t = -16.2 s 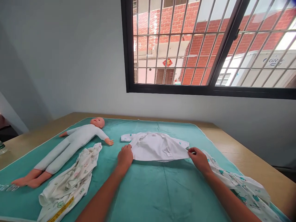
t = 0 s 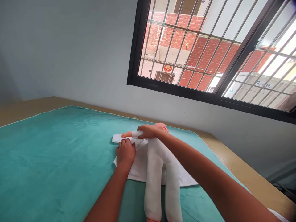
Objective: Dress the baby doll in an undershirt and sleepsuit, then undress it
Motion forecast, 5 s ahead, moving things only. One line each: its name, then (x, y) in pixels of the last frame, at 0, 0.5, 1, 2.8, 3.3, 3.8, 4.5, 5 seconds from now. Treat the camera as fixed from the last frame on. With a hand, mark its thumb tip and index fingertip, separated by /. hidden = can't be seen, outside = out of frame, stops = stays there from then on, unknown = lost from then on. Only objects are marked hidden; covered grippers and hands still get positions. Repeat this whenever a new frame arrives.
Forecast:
baby doll with white cloth body: (161, 154) (164, 157) (167, 160) hidden hidden (154, 160) stops
white undershirt with teal print: (144, 159) (142, 159) (144, 160) (137, 158) (138, 153) (136, 152) (144, 148) (148, 149)
left hand: (132, 143)/(129, 142) (129, 137)/(130, 138) (129, 134)/(128, 133) (143, 129)/(144, 131) (140, 129)/(142, 131) (137, 127)/(139, 128) (162, 140)/(164, 145) (149, 143)/(147, 143)

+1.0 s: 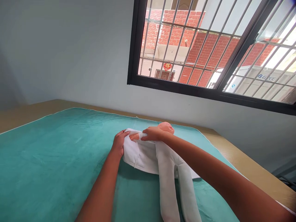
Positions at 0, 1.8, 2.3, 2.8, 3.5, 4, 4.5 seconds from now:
baby doll with white cloth body: (170, 155) hidden hidden (158, 156) (157, 158) (158, 156) (158, 155)
white undershirt with teal print: (147, 154) (141, 152) (141, 149) (140, 147) (147, 144) (151, 145) (153, 146)
left hand: (132, 132)/(131, 131) (145, 126)/(146, 128) (142, 126)/(144, 128) (139, 124)/(141, 126) (164, 137)/(166, 141) (152, 139)/(150, 140) (153, 138)/(152, 142)

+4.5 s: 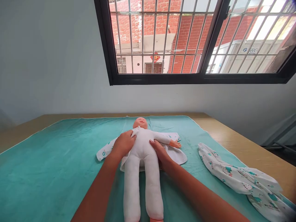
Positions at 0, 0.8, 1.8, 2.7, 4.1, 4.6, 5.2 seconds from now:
baby doll with white cloth body: (142, 151) (137, 156) (138, 157) (138, 157) (142, 157) (136, 157) (134, 157)
white undershirt with teal print: (133, 143) (135, 141) (133, 147) (133, 149) (153, 152) (153, 154) (151, 153)
left hand: (135, 135)/(135, 140) (151, 148)/(151, 151) (121, 170)/(122, 164) (119, 173)/(119, 180) (157, 146)/(161, 138) (161, 140)/(162, 138) (156, 134)/(158, 134)
right hand: (151, 141)/(147, 139) (148, 143)/(144, 139) (150, 143)/(144, 143) (149, 144)/(144, 141) (168, 136)/(167, 142) (170, 135)/(171, 142) (163, 144)/(166, 143)

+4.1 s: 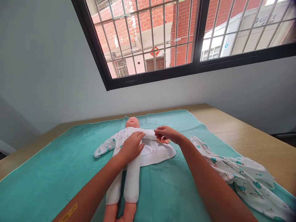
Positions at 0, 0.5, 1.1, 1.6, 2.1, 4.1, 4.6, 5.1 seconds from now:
baby doll with white cloth body: (129, 153) (128, 153) (124, 154) (125, 152) (125, 151) hidden (132, 146) (133, 150)
white undershirt with teal print: (143, 148) (148, 150) (145, 150) (147, 145) (149, 145) (142, 135) (139, 137) (141, 142)
left hand: (143, 143)/(146, 135) (151, 136)/(152, 134) (144, 132)/(148, 131) (147, 132)/(148, 131) (148, 130)/(147, 129) unknown
right hand: (155, 132)/(156, 138) (162, 131)/(164, 137) (155, 140)/(158, 139) (163, 125)/(168, 128) (163, 124)/(167, 126) (137, 137)/(135, 133) (132, 148)/(126, 147) (125, 157)/(117, 142)

